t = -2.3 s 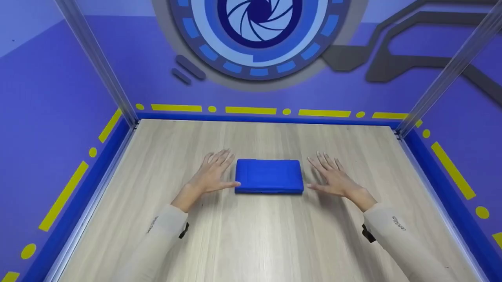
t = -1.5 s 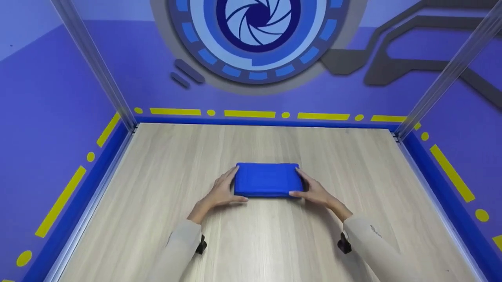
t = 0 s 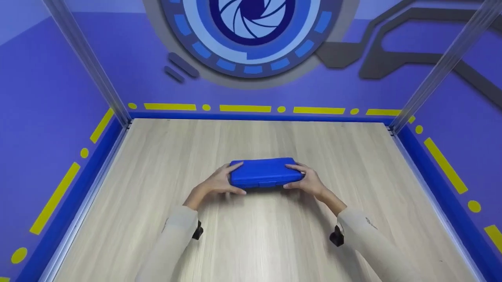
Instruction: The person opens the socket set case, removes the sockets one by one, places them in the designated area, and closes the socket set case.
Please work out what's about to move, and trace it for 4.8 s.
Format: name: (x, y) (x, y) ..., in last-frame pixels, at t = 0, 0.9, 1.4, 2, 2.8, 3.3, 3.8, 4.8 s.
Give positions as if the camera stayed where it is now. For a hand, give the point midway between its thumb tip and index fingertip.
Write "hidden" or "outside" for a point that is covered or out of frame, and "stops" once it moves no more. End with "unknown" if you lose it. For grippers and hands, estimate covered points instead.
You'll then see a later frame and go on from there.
left hand: (247, 179) (247, 176) (248, 175) (247, 176) (249, 177) (250, 175) (247, 180) (246, 192)
right hand: (288, 178) (297, 181) (273, 186) (267, 179) (269, 178) (270, 175) (269, 191) (298, 188)

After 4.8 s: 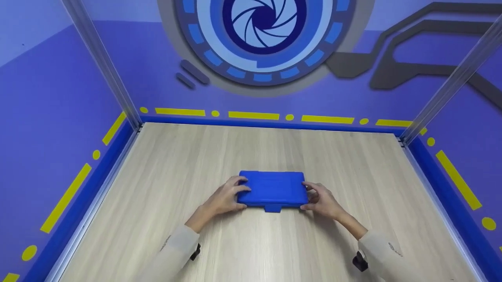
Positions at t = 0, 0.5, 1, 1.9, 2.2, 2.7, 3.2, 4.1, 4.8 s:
blue plastic socket set case: (272, 190) (273, 189) (273, 191) (274, 181) (273, 182) (273, 185) (273, 186) (265, 203) (264, 201)
left hand: (252, 199) (253, 192) (249, 177) (246, 187) (250, 189) (251, 194) (246, 194) (236, 211) (235, 209)
right hand: (304, 197) (305, 198) (308, 186) (306, 161) (299, 178) (298, 187) (303, 189) (299, 209) (288, 186)

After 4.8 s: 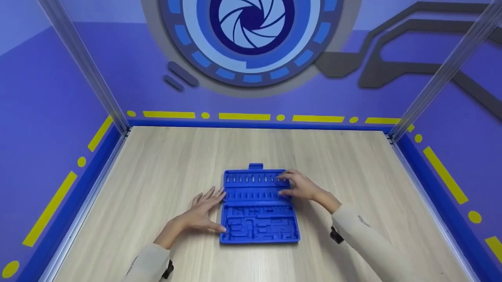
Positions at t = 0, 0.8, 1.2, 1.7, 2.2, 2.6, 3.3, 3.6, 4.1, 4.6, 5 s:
small metal bit socket: (228, 179) (228, 179) (233, 167) (234, 168) (233, 170) (234, 170) (258, 167) (278, 166) (298, 168) (299, 172) (298, 176)
right hand: (281, 188) (235, 178) (232, 180) (232, 180) (231, 182) (234, 181) (260, 172) (279, 169) (299, 171) (300, 177) (299, 179)

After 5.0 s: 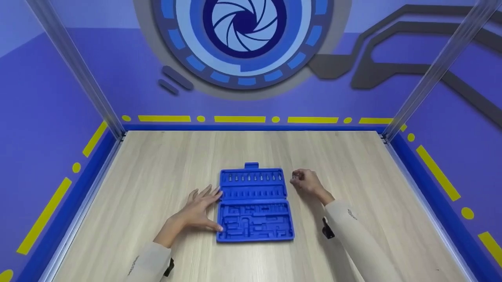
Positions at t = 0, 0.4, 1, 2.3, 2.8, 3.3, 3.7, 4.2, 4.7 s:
right hand: (295, 180) (295, 180) (294, 180) (262, 172) (234, 179) stops

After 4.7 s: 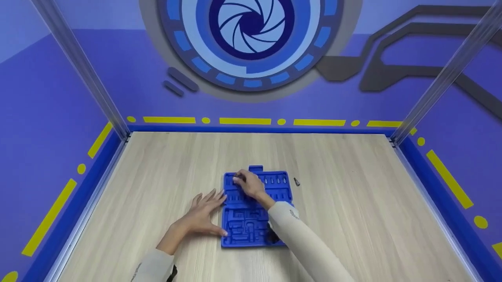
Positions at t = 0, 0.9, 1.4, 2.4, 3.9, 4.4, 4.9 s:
small metal bit socket: (235, 177) (259, 171) (288, 169) (304, 181) hidden (305, 181) (305, 181)
right hand: (238, 181) (261, 173) (290, 173) (304, 184) (286, 177) (253, 184) (243, 182)

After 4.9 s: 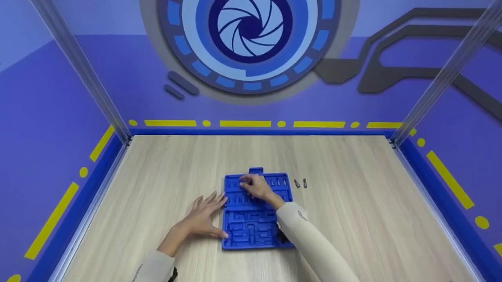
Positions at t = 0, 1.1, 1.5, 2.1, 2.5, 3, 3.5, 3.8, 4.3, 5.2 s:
small metal bit socket: (241, 183) (241, 180) (242, 180) (250, 171) (273, 167) (295, 168) (310, 174) (311, 180) stops
right hand: (243, 184) (244, 184) (243, 186) (252, 174) (276, 168) (298, 171) (312, 177) (314, 182) (313, 187) (316, 182)

